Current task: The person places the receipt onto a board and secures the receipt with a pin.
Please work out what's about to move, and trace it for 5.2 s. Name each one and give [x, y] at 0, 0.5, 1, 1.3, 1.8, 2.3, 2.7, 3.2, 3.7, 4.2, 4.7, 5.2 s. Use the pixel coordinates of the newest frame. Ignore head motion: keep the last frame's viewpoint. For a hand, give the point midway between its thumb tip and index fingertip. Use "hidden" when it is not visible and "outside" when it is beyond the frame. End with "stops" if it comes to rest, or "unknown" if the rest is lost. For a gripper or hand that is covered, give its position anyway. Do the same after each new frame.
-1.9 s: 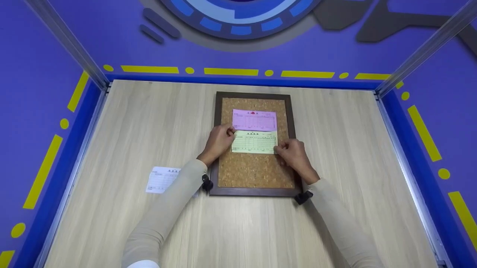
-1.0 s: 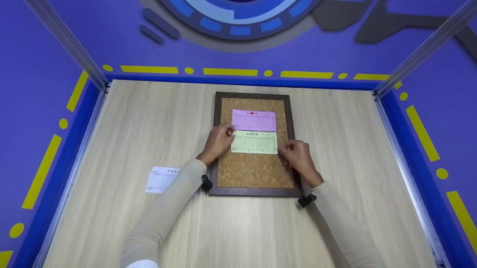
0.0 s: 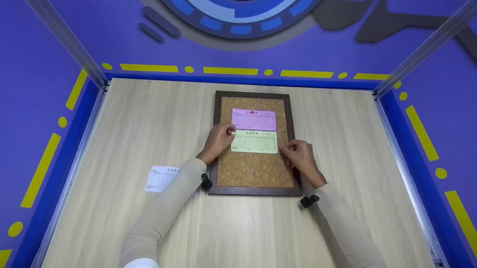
right hand: [285, 152] [290, 153] [294, 152] [297, 153] [302, 153] [306, 153] [310, 153] [312, 155] [315, 158] [315, 163] [317, 170] [319, 178]

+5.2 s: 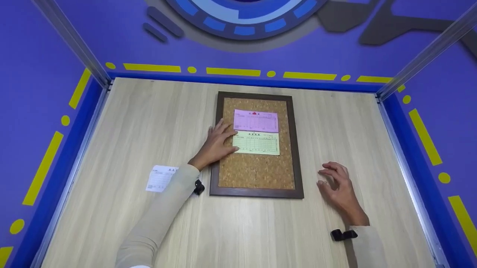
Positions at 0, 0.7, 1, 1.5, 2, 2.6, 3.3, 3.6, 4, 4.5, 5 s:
right hand: [321, 180] [324, 187] [324, 187] [324, 187] [320, 181] [315, 172] [312, 163] [307, 159] [301, 154] [292, 149] [285, 146]

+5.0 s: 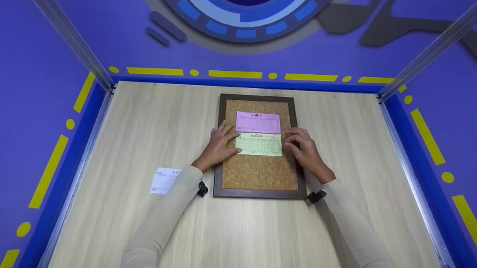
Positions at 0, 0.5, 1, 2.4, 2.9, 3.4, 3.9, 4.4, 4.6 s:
right hand: [288, 147] [283, 144] [276, 143] [265, 140] stops

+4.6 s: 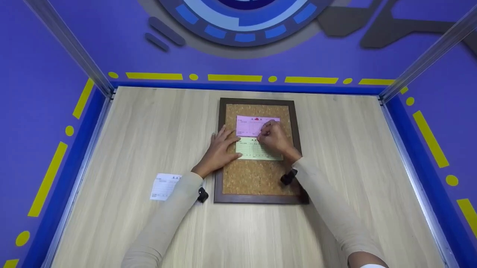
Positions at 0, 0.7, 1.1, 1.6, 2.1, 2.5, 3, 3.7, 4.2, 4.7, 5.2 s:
right hand: [263, 142] [262, 142] [262, 142] [262, 142] [268, 139] [277, 139] [285, 140] [292, 145] [296, 146] stops

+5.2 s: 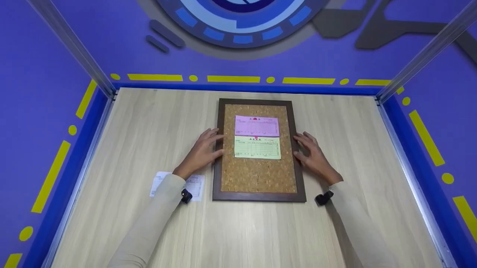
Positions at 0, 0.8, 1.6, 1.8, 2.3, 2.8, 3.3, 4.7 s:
white paper receipt: [191, 186] [191, 186] [191, 186] [191, 186] [191, 186] [191, 186] [191, 186] [176, 176]
left hand: [227, 146] [210, 153] [196, 159] [191, 160] [181, 165] [171, 170] [165, 174] [160, 176]

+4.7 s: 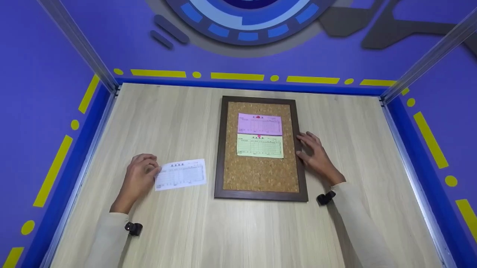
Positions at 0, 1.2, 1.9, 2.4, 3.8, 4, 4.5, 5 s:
white paper receipt: [180, 174] [182, 166] [182, 163] [183, 160] [199, 153] [202, 153] [211, 151] [219, 151]
left hand: [162, 172] [164, 163] [164, 162] [165, 159] [182, 151] [185, 150] [194, 149] [202, 148]

